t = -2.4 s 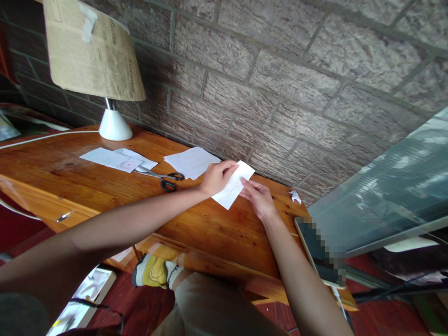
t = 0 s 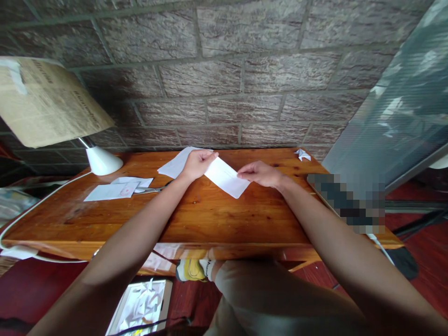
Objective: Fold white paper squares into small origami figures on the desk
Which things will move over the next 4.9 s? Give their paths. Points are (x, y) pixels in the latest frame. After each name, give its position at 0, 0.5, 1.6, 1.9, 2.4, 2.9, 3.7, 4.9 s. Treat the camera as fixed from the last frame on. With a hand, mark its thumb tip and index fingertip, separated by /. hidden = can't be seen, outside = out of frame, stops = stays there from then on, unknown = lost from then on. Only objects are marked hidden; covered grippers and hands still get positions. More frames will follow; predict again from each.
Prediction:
folded white paper square: (227, 177) (240, 173) (234, 189) (242, 179) (255, 169) (239, 179) (229, 167) (237, 168)
left hand: (220, 153)/(217, 161) (225, 167)/(224, 168) (239, 167)/(234, 176) (242, 170)/(231, 180) (240, 171)/(234, 180) (238, 168)/(238, 170) (228, 156)/(229, 158) (242, 177)/(240, 149)
right hand: (236, 177)/(235, 177) (250, 157)/(248, 157) (238, 161)/(238, 165) (248, 153)/(247, 157) (264, 143)/(262, 149) (240, 155)/(238, 152) (237, 167)/(235, 169) (234, 168)/(232, 172)

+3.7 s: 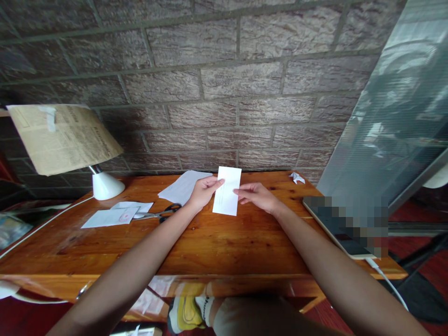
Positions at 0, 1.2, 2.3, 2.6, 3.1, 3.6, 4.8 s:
folded white paper square: (227, 191) (234, 193) (232, 188) (235, 188) (233, 190) (230, 199) (236, 180)
left hand: (226, 181)/(227, 182) (239, 202)/(236, 174) (225, 188)/(227, 182) (223, 178)/(232, 180) (226, 183)/(223, 176) (227, 181)/(227, 184) (229, 185)/(228, 186)
right hand: (234, 192)/(232, 194) (231, 193)/(230, 197) (239, 185)/(238, 180) (239, 186)/(238, 182) (242, 173)/(236, 185) (233, 191)/(228, 192) (238, 180)/(237, 182)

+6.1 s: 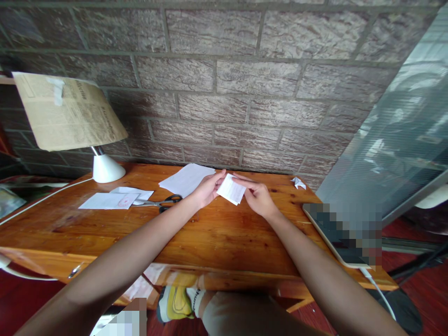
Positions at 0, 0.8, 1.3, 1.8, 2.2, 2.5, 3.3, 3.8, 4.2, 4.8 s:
left hand: (230, 172)/(232, 179) (233, 182)/(232, 171) (231, 178)/(229, 173) (231, 177)/(230, 175) (231, 176)/(229, 176) (231, 177)/(229, 176) (231, 177)/(230, 176) (232, 177)/(230, 176) (231, 176)/(229, 176) (228, 173)/(226, 173)
right hand: (242, 187)/(230, 179) (241, 183)/(238, 173) (246, 180)/(241, 173) (245, 178)/(243, 175) (244, 178)/(242, 176) (244, 178)/(242, 176) (243, 179)/(242, 180) (245, 177)/(242, 180) (245, 176)/(241, 180) (238, 185)/(238, 190)

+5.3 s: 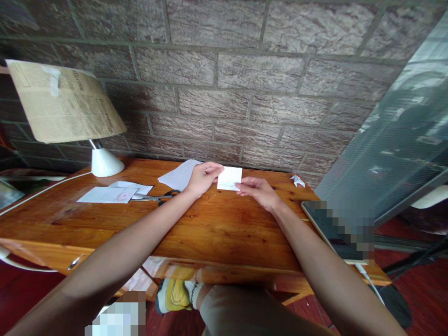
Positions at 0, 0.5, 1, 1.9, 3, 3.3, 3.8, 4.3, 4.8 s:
left hand: (227, 168)/(223, 168) (225, 167)/(222, 166) (230, 176)/(232, 178) (231, 173)/(230, 177) (225, 167)/(223, 168) (226, 171)/(225, 172) (232, 173)/(228, 179) (233, 175)/(230, 178) (226, 167)/(223, 174)
right hand: (237, 186)/(236, 185) (238, 184)/(237, 183) (237, 184)/(235, 184) (240, 179)/(239, 180) (234, 191)/(232, 182) (231, 193)/(228, 185) (240, 173)/(241, 187) (233, 182)/(230, 184) (241, 176)/(238, 182)

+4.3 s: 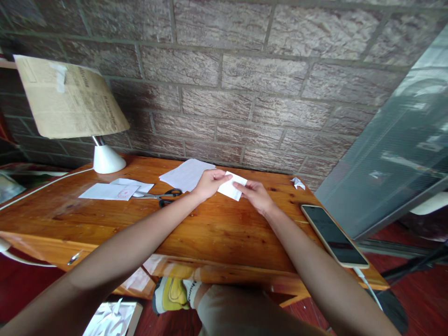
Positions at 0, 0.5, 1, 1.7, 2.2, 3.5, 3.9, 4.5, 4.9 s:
folded white paper square: (232, 186) (239, 181) (237, 181) (237, 181) (237, 183) (233, 189) (232, 190) (229, 194) (230, 196)
left hand: (235, 176)/(231, 179) (228, 168)/(225, 175) (230, 176)/(232, 169) (228, 176)/(231, 166) (229, 176)/(232, 168) (233, 186)/(234, 183) (231, 184)/(234, 180) (230, 177)/(232, 180) (231, 183)/(233, 183)
right hand: (234, 183)/(232, 185) (242, 177)/(239, 183) (240, 179)/(240, 187) (241, 177)/(237, 185) (240, 177)/(235, 184) (240, 184)/(238, 179) (240, 182)/(237, 177) (241, 185)/(237, 185) (239, 185)/(237, 183)

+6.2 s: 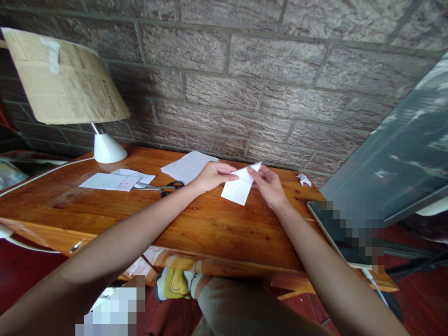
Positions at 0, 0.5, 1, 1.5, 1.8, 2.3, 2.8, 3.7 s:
folded white paper square: (240, 185) (239, 188) (239, 185) (240, 185) (240, 185) (237, 183) (235, 194) (237, 191)
left hand: (240, 179)/(239, 172) (241, 178)/(241, 177) (239, 176)/(240, 175) (239, 176)/(241, 176) (241, 178)/(241, 178) (240, 175)/(238, 180) (241, 174)/(238, 172) (238, 169)/(233, 165)
right hand: (249, 169)/(247, 170) (246, 171)/(244, 173) (247, 171)/(243, 171) (246, 173)/(244, 172) (245, 173)/(243, 173) (245, 177)/(243, 175) (239, 186)/(239, 186) (239, 181)/(236, 180)

